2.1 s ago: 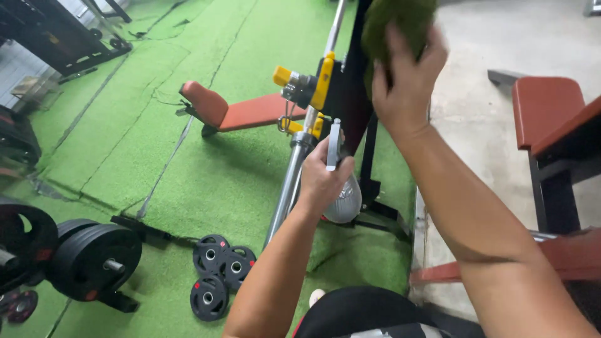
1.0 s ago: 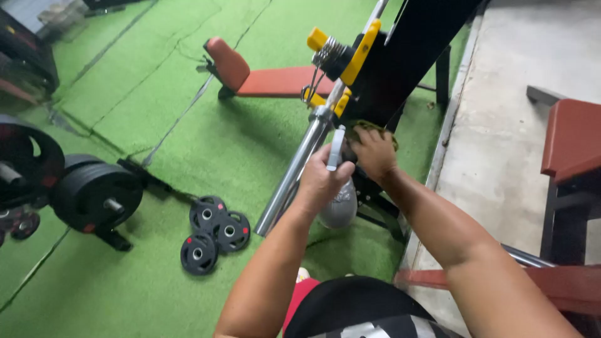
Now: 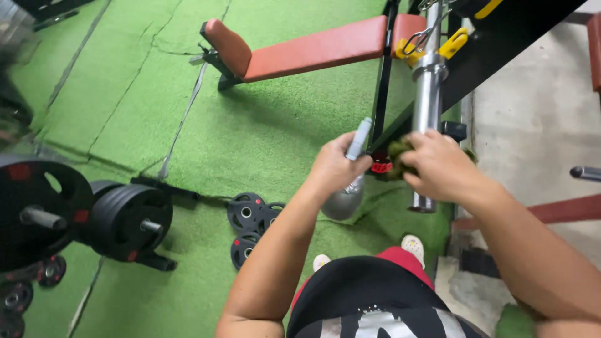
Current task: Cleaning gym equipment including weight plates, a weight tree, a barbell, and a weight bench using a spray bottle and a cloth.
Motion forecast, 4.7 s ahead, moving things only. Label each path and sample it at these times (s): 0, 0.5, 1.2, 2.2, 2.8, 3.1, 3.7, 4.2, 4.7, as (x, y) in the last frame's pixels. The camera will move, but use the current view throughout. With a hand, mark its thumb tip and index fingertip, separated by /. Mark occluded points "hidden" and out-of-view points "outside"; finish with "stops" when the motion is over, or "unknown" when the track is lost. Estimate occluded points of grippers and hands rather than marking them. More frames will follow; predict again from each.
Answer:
grey spray bottle: (347, 186) (320, 191) (314, 79) (365, 24) (344, 20) (355, 37) (376, 11) outside outside
olive green cloth: (404, 155) (408, 95) (422, 88) (446, 110) (418, 217) (420, 131) (399, 100) (455, 40) (445, 18)
left hand: (370, 158)/(364, 135) (345, 170)/(346, 144) (338, 68)/(355, 54) (378, 31)/(404, 39) (353, 29)/(377, 42) (367, 44)/(391, 54) (390, 14)/(420, 15) outside outside
right hand: (409, 173)/(404, 161) (410, 108)/(405, 98) (423, 99)/(427, 82) (426, 108)/(445, 103) (414, 232)/(441, 230) (431, 144)/(441, 133) (421, 102)/(429, 113) (464, 35)/(478, 44) (444, 17)/(460, 20)

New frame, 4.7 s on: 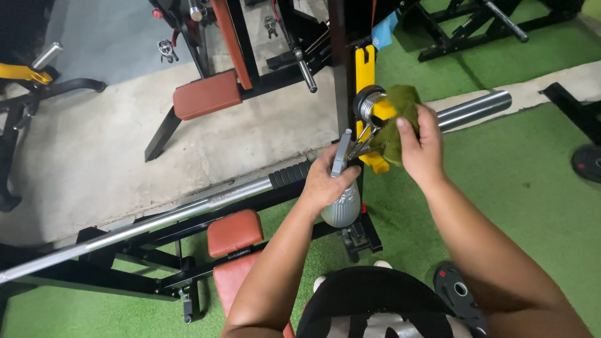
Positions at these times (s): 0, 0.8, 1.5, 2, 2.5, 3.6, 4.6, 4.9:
grey spray bottle: (341, 194) (342, 196) (352, 203) (425, 207) (485, 173) (419, 219) (345, 245) (337, 245)
olive green cloth: (396, 122) (394, 147) (413, 136) (486, 151) (508, 136) (498, 164) (390, 182) (395, 168)
metal spring clip: (377, 109) (380, 112) (388, 107) (475, 115) (507, 98) (507, 127) (377, 164) (376, 160)
left hand: (356, 170)/(350, 144) (357, 175)/(349, 149) (365, 185)/(354, 154) (451, 191)/(445, 157) (512, 153)/(491, 128) (431, 203)/(415, 181) (357, 227)/(348, 203) (348, 228)/(339, 203)
right hand: (400, 121)/(407, 105) (381, 145)/(388, 137) (405, 137)/(417, 129) (480, 150)/(494, 146) (511, 123)/(513, 120) (496, 158)/(499, 149) (387, 188)/(394, 180) (388, 172)/(394, 160)

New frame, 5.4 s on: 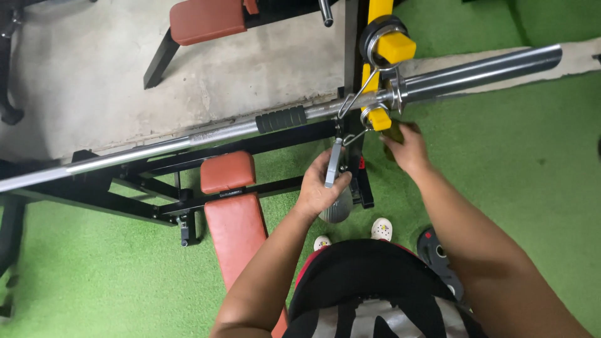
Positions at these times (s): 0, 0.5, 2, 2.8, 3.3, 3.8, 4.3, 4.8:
grey spray bottle: (335, 194) (352, 162) (339, 200) (367, 144) (375, 146) (365, 136) (364, 182) (363, 185)
olive green cloth: (396, 133) (409, 87) (411, 144) (417, 94) (417, 101) (422, 92) (407, 161) (401, 167)
black ring barbell collar: (381, 38) (381, 38) (381, 38) (401, 56) (392, 53) (395, 53) (394, 125) (380, 132)
left hand: (348, 178)/(341, 150) (364, 146)/(358, 107) (353, 180)/(344, 153) (385, 117)/(364, 54) (390, 128)/(385, 88) (377, 122)/(381, 92) (374, 177)/(379, 145) (372, 181)/(372, 155)
right hand: (384, 139)/(393, 124) (391, 101)/(416, 77) (396, 150)/(410, 137) (412, 74)/(410, 59) (422, 72)/(414, 54) (413, 68)/(422, 38) (402, 145)/(402, 132) (401, 144)/(397, 140)

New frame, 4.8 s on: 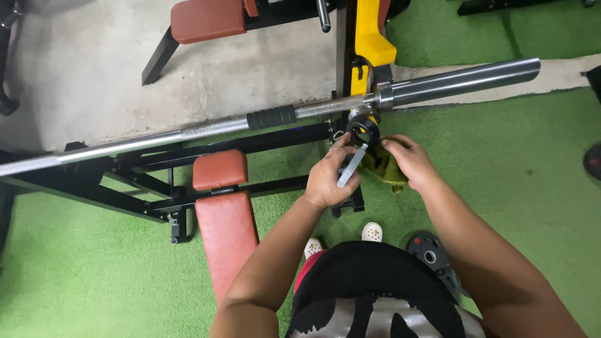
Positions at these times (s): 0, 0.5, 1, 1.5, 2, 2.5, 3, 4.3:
grey spray bottle: (346, 180) (348, 180) (325, 185) (298, 185) (282, 182) (326, 172) (388, 184) (472, 140)
olive green cloth: (385, 166) (390, 152) (409, 158) (298, 108) (313, 131) (371, 152) (423, 154) (526, 112)
black ring barbell collar: (363, 130) (370, 123) (366, 124) (366, 124) (366, 124) (369, 123) (429, 118) (534, 62)
left hand: (354, 176)/(355, 151) (360, 176)/(361, 148) (338, 171)/(331, 140) (305, 165)/(304, 144) (289, 167)/(290, 143) (345, 155)/(345, 114) (408, 171)/(403, 124) (497, 122)/(490, 98)
right hand: (386, 143)/(382, 140) (385, 129)/(391, 127) (416, 136)/(411, 132) (306, 126)/(301, 101) (329, 126)/(322, 112) (357, 145)/(393, 112) (405, 145)/(440, 101) (530, 75)/(513, 73)

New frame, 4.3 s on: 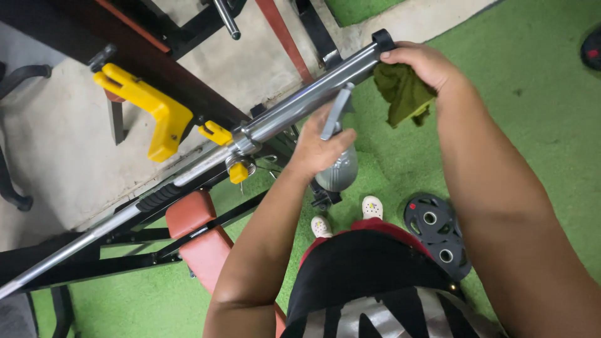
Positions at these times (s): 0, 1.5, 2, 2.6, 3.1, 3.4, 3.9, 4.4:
grey spray bottle: (337, 157) (325, 144) (330, 140) (328, 141) (326, 145) (305, 176) (202, 249) (221, 243)
olive green cloth: (404, 92) (400, 88) (399, 89) (392, 91) (399, 88) (366, 94) (266, 203) (257, 179)
black ring barbell collar: (383, 41) (383, 44) (383, 41) (386, 42) (407, 36) (368, 30) (237, 165) (244, 172)
left hand: (351, 133)/(344, 103) (333, 114)/(329, 85) (338, 106)/(328, 76) (337, 105)/(326, 69) (337, 115)/(324, 74) (307, 150)/(301, 118) (196, 226)/(186, 200) (223, 220)/(224, 204)
right hand: (385, 56)/(379, 52) (384, 64)/(374, 30) (383, 47)/(371, 35) (394, 48)/(385, 24) (410, 36)/(399, 38) (358, 59)/(374, 3) (248, 184)/(235, 139) (251, 187)/(247, 152)

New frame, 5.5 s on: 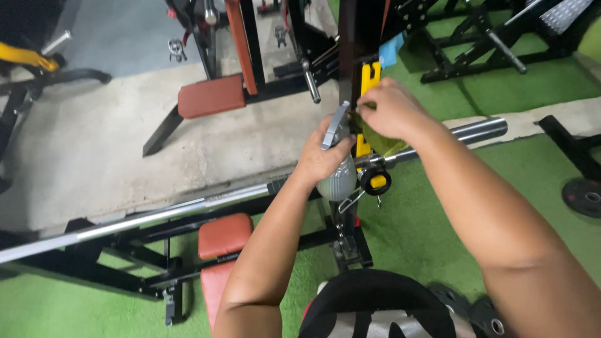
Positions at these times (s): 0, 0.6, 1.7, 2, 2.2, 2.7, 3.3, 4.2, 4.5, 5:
grey spray bottle: (336, 167) (317, 159) (345, 125) (347, 127) (355, 123) (363, 99) (369, 102) (370, 120) (369, 122) (352, 136)
olive green cloth: (380, 134) (368, 67) (370, 23) (369, 35) (366, 20) outside (369, 38) (365, 104) (359, 33) (373, 85)
left hand: (352, 140)/(346, 119) (335, 134)/(333, 114) (369, 87)/(356, 65) (372, 88)/(359, 71) (381, 81)/(365, 58) (392, 51)/(375, 31) (394, 53)/(376, 43) (392, 72)/(373, 70) (389, 73)/(374, 70) (375, 93)/(360, 81)
right hand: (361, 112)/(363, 104) (368, 89)/(367, 57) (382, 54)/(368, 34) (388, 47)/(364, 43) (384, 39)/(367, 32) outside (377, 45)/(369, 33) (366, 82)/(356, 83) (374, 11)/(362, 7) (377, 71)/(364, 72)

